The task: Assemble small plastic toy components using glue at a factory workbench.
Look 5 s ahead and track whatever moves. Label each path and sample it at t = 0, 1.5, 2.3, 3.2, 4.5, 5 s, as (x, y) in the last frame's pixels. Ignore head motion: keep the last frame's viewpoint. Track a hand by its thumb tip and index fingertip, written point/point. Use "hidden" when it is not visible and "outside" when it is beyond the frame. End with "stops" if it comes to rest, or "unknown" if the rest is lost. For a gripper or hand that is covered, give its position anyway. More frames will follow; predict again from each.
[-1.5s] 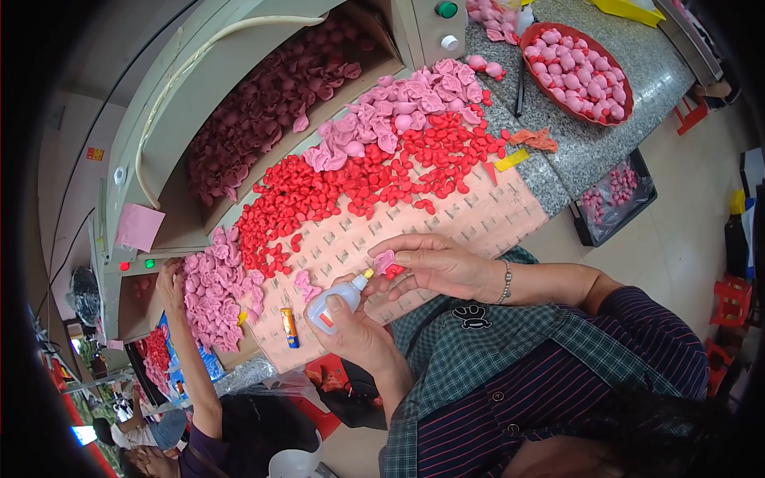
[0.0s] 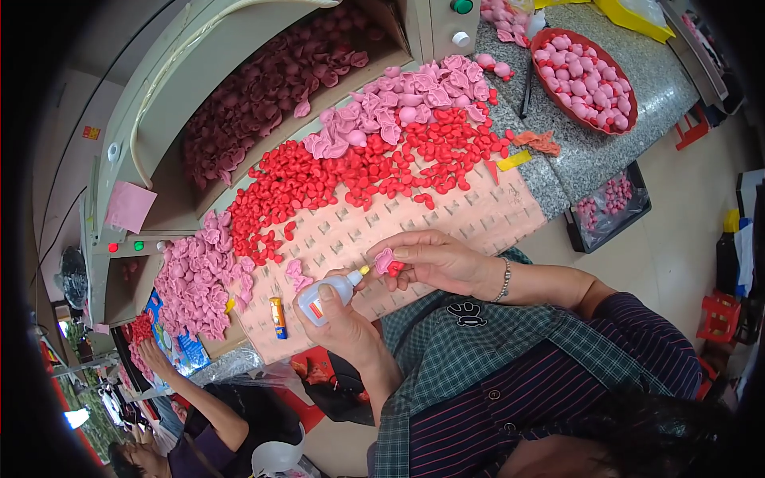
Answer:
pink toy shell with red feet: (386, 262) (386, 260) (387, 259) (389, 251) (390, 238) (390, 231)
left hand: (320, 286)/(316, 281) (321, 295)/(312, 288) (327, 295)/(311, 289) (332, 296)/(319, 294) (332, 298)/(333, 274) (337, 293)/(325, 280)
right hand: (400, 251)/(372, 254) (400, 255)/(374, 249) (401, 252)/(375, 246) (404, 247)/(378, 238) (407, 233)/(376, 223) (409, 228)/(378, 217)

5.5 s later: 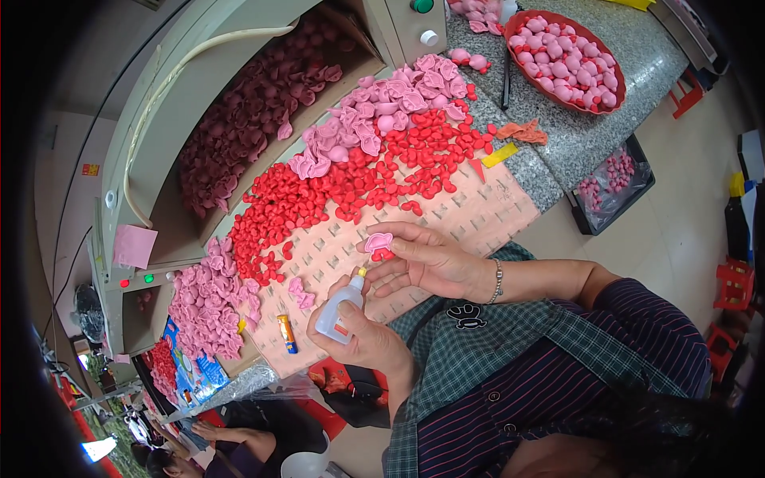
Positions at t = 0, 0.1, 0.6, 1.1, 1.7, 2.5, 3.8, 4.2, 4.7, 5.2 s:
left hand: (338, 304)/(324, 299) (338, 304)/(322, 298) (336, 301)/(324, 299) (338, 304)/(329, 299) (337, 298)/(334, 283) (340, 299)/(333, 285) (349, 299)/(334, 294) (350, 297)/(336, 296) (353, 298)/(338, 297) (347, 304)/(336, 301)

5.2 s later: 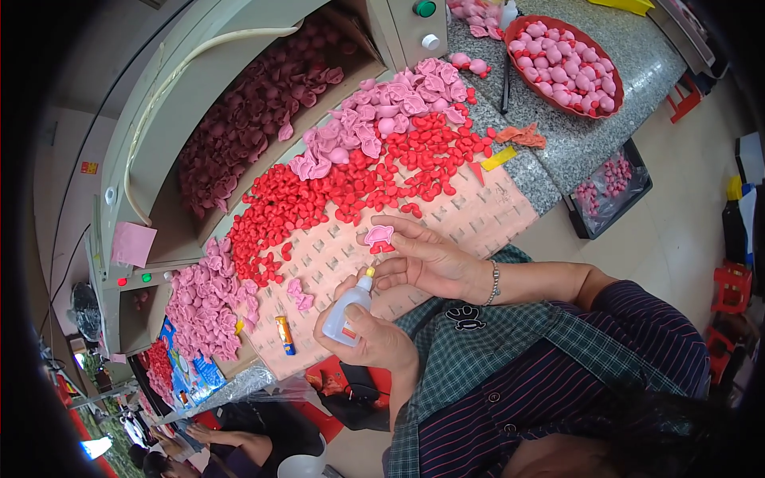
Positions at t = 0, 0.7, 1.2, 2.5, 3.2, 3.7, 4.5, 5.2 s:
translucent glue bottle with yellow nozzle: (348, 313) (351, 313) (324, 292) (344, 263) stops
pink toy shell with red feet: (379, 237) (379, 237) (382, 248) (395, 245) (392, 263) (387, 284) (380, 298) (383, 308)
pink toy shell half: (304, 301) (304, 301) (304, 301) (304, 301) (313, 301) (312, 305) (367, 318) (377, 312)
left hand: (346, 306)/(336, 302) (350, 304)/(338, 303) (322, 298)/(322, 280) (341, 292)/(307, 293) (303, 304)/(302, 306) (318, 313)/(305, 299) (376, 327)/(342, 304) (383, 325)/(376, 296)
right hand: (398, 235)/(373, 220) (399, 236)/(374, 220) (399, 247)/(371, 232) (411, 239)/(386, 225) (410, 253)/(382, 245) (401, 269)/(374, 267) (397, 292)/(366, 286) (393, 299)/(369, 302)

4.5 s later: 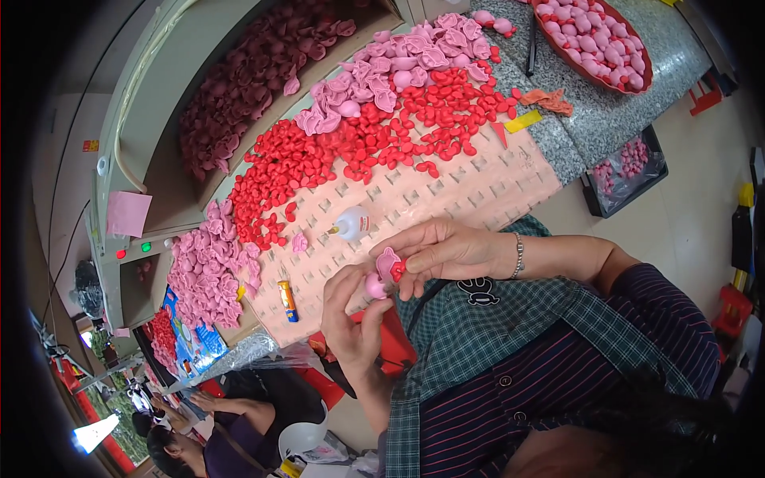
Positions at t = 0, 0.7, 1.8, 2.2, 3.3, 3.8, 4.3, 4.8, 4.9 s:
pink toy shell with red feet: (390, 264) (393, 276) (387, 270) (407, 274) (403, 264) (410, 276) (402, 272) (402, 266) (402, 265)
pink toy shell half: (375, 286) (386, 280) (381, 266) (401, 271) (403, 257) (405, 278) (397, 274) (398, 267) (398, 267)
left hand: (384, 295)/(348, 271) (392, 293)/(386, 263) (390, 269)/(375, 260) (406, 269)/(392, 259) (400, 282)/(370, 268) (393, 281)/(389, 276) (400, 282)/(382, 273) (403, 278)/(384, 269) (402, 276)/(384, 264)
right hand: (409, 258)/(374, 250) (403, 266)/(378, 269) (399, 257)/(376, 263) (401, 245)/(391, 268) (415, 263)/(388, 255) (421, 290)/(402, 271) (417, 282)/(398, 266) (416, 269)/(400, 260) (415, 268)/(400, 260)

